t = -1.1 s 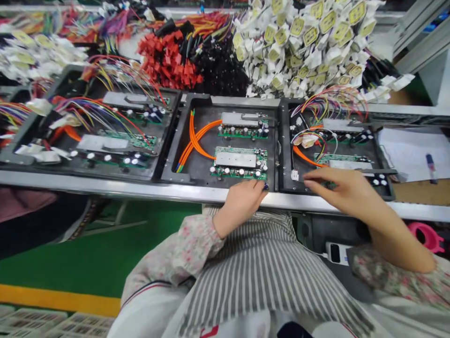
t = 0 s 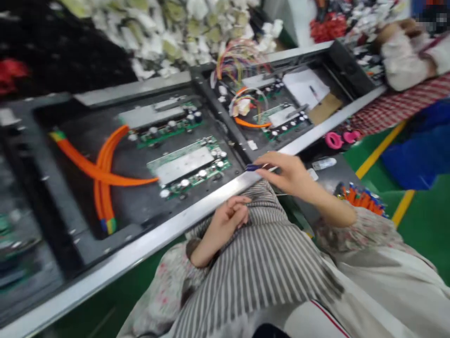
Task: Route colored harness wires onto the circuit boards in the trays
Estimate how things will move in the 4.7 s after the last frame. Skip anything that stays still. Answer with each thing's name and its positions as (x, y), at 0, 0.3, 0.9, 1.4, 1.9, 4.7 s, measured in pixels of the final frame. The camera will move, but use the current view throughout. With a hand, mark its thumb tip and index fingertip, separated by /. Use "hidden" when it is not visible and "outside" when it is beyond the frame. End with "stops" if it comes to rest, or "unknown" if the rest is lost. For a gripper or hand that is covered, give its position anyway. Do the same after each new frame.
small dark blue capacitor: (252, 167) (231, 158) (224, 160) (220, 163) (223, 160) (223, 160)
left hand: (248, 205)/(248, 203) (232, 218)/(237, 215) (227, 218)/(232, 216) (227, 218)/(232, 216) (227, 219)/(230, 216) (228, 206)/(230, 201)
right hand: (254, 173)/(250, 168) (238, 158)/(234, 155) (228, 157)/(229, 159) (223, 161)/(227, 162) (236, 157)/(234, 156) outside

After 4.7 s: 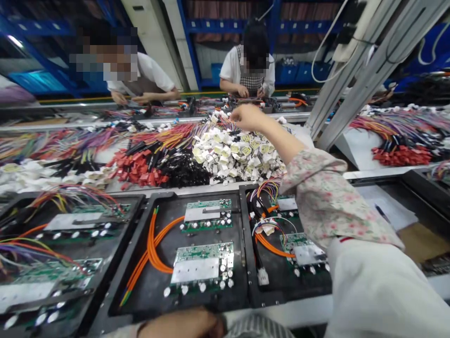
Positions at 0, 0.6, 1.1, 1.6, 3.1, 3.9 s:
multicolored wire harness with white connectors: (225, 122) (165, 172) (239, 247) (251, 240) (245, 227) (246, 227)
left hand: outside (215, 179)/(210, 175) (271, 242)/(265, 233) (283, 251)/(276, 254) (272, 236)/(269, 233) (270, 228)/(268, 223)
right hand: (240, 127)/(234, 125) (176, 170)/(202, 169) (299, 274)/(290, 274) (312, 254)/(319, 262) (295, 232)/(296, 235) (306, 230)/(307, 231)

